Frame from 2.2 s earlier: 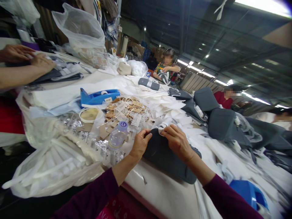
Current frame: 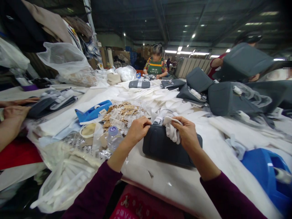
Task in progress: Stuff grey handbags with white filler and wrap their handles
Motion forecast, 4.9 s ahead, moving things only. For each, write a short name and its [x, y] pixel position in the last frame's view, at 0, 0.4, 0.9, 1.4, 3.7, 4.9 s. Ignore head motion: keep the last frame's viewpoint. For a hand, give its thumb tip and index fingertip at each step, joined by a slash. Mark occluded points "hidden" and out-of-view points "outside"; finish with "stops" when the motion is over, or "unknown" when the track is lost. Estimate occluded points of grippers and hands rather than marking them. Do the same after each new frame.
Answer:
left hand: [149, 127]/[152, 126] [152, 127]/[152, 127] [153, 129]/[152, 124] [154, 128]/[152, 124] [134, 191]/[141, 175] [153, 128]/[152, 124]

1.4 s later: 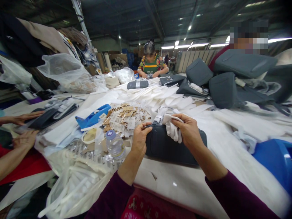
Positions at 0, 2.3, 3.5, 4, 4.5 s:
left hand: [152, 128]/[151, 124] [135, 196]/[142, 179] [152, 128]/[150, 124] [152, 129]/[151, 124] [148, 129]/[148, 128]

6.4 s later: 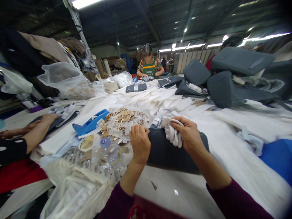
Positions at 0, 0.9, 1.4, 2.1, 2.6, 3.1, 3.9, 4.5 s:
white cloth glove: [172, 131] [173, 132] [173, 131] [169, 133] [144, 131] [145, 131] [150, 131] [164, 142]
grey handbag with wrapped handles: [176, 150] [176, 151] [173, 151] [166, 154] [167, 151] [164, 152] stops
left hand: [148, 130]/[147, 133] [148, 131]/[149, 135] [140, 173]/[144, 178] [138, 160]/[134, 146] [143, 136]/[136, 128] [143, 137]/[134, 128] [142, 137]/[135, 127] [139, 135]/[140, 138]
right hand: [170, 122]/[170, 120] [170, 123]/[170, 120] [170, 123]/[171, 120] [166, 124]/[167, 120] [147, 135]/[143, 135] [147, 138]/[143, 137] [149, 139]/[145, 136] [160, 133]/[158, 130]

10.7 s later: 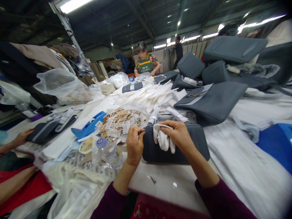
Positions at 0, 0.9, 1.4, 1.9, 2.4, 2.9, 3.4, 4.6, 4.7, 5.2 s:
white cloth glove: [163, 138] [178, 166] [196, 209] [187, 195] [179, 180] [179, 177] [179, 177] stops
left hand: [143, 131]/[144, 133] [114, 182]/[111, 187] unknown
right hand: [161, 128]/[157, 127] [174, 151]/[172, 144] [187, 188]/[181, 173] [181, 177]/[177, 168] [175, 163]/[173, 162] [177, 164]/[174, 165] stops

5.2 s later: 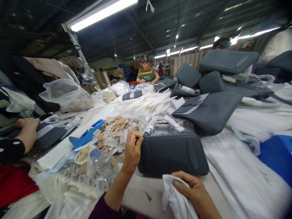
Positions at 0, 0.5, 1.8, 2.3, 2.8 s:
white cloth glove: [177, 197] [176, 197] outside outside outside
left hand: [142, 137]/[143, 141] [146, 138]/[147, 141] outside unknown
right hand: [173, 181]/[170, 180] [173, 181]/[170, 180] outside/[175, 213] outside outside

